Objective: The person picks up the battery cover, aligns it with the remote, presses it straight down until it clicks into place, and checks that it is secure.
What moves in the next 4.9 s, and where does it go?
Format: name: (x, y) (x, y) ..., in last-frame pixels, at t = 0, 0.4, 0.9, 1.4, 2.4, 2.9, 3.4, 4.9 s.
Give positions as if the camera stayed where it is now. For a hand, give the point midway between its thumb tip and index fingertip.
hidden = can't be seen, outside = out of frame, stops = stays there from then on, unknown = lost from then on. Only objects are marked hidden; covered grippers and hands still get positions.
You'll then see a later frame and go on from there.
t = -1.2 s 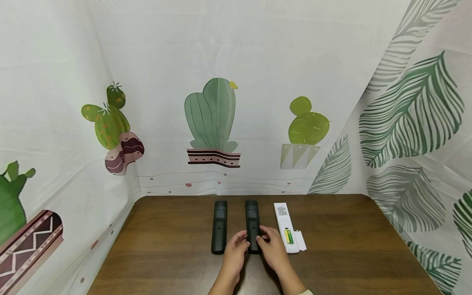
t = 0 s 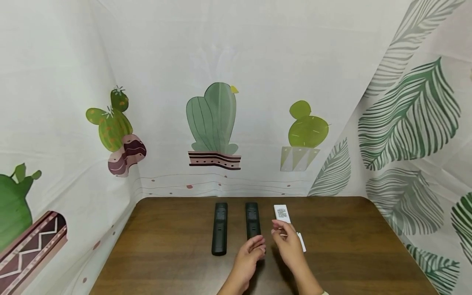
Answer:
left hand: (265, 244) (271, 247) (275, 250) (280, 252) (284, 250) (285, 248) (286, 248) (288, 242)
right hand: (274, 226) (284, 226) (294, 229) (301, 233) (299, 236) (300, 236) (301, 236) (298, 239)

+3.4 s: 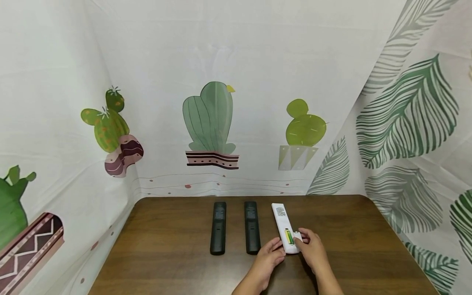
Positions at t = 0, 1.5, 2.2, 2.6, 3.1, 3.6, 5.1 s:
white remote control: (284, 228) (286, 227) (285, 227) (285, 227) (284, 226) (280, 222) (261, 216)
white battery cover: (297, 238) (298, 244) (297, 244) (297, 244) (297, 240) (296, 237) (273, 227)
left hand: (284, 247) (287, 241) (287, 241) (287, 241) (286, 242) (281, 238) (259, 232)
right hand: (300, 235) (297, 238) (297, 237) (297, 237) (300, 233) (300, 230) (276, 221)

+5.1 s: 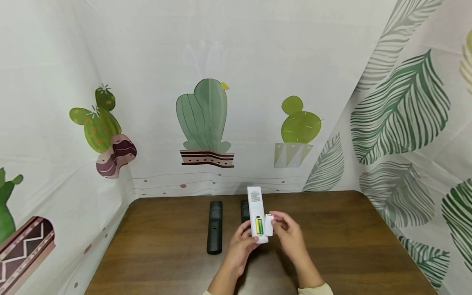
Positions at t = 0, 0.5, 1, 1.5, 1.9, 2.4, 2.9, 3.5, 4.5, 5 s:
white battery cover: (269, 225) (261, 226) (257, 227) (256, 228) (256, 229) (256, 229) (258, 231) (261, 235) stops
left hand: (256, 230) (253, 231) (253, 231) (252, 232) (253, 232) (254, 232) (256, 234) (260, 237) stops
right hand: (273, 218) (266, 219) (262, 221) (259, 223) (259, 225) (260, 224) (265, 218) stops

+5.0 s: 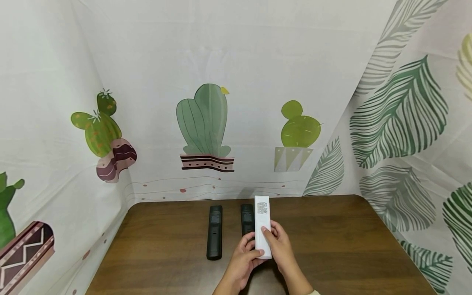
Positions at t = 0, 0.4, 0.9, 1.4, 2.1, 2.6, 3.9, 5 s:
white remote control: (263, 227) (263, 226) (267, 225) (271, 224) (276, 224) (278, 227) stops
white battery cover: (263, 240) (263, 239) (267, 238) (272, 237) (276, 236) (279, 239) stops
left hand: (263, 243) (263, 242) (264, 242) (267, 243) (272, 247) (276, 251) (281, 257) (280, 256)
right hand: (265, 225) (267, 225) (272, 224) (276, 222) (282, 223) (284, 226) stops

